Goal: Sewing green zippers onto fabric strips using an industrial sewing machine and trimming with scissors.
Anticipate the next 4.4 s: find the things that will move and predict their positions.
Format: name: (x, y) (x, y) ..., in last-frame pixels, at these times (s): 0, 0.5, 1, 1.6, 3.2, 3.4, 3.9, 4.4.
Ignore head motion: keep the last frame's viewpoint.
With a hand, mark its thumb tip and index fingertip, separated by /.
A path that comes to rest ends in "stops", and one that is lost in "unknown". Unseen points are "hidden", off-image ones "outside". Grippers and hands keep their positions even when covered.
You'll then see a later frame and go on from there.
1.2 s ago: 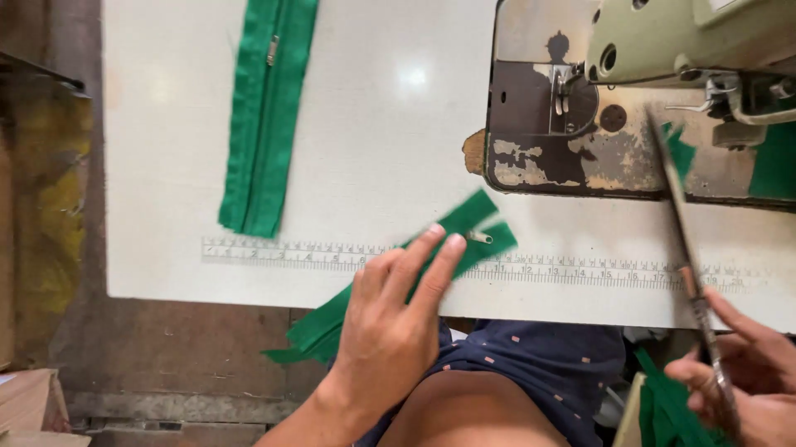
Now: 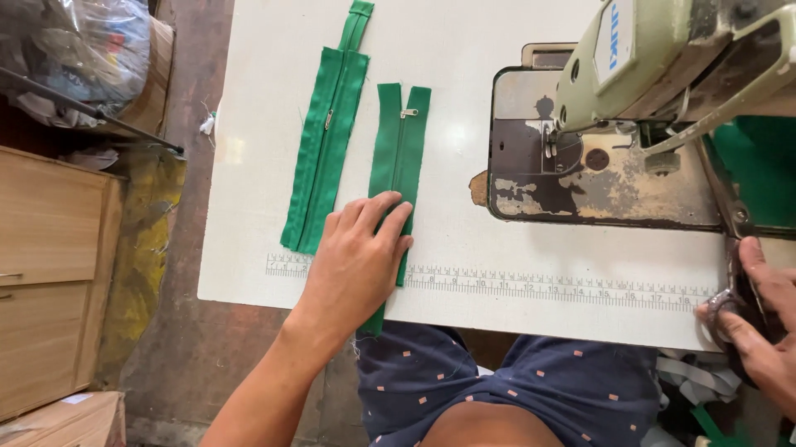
green zipper strip: (394, 199) (390, 196) (410, 196) (458, 227) (376, 127) (366, 134) (373, 118) (381, 113)
large metal scissors: (739, 236) (736, 234) (738, 234) (737, 234) hidden (674, 287) hidden hidden
left hand: (405, 239)/(406, 208) (406, 235)/(405, 202) (396, 231)/(416, 218) (478, 264)/(465, 239) (379, 244)/(366, 216) (379, 258)/(367, 225) (372, 251)/(363, 217) (384, 237)/(375, 208)
right hand: (715, 311)/(750, 241) (708, 309)/(751, 239) (711, 312)/(749, 238) (708, 312)/(751, 241) (687, 254)/(708, 211) (440, 210)/(436, 190) (360, 188)/(365, 190) (388, 151)/(385, 127)

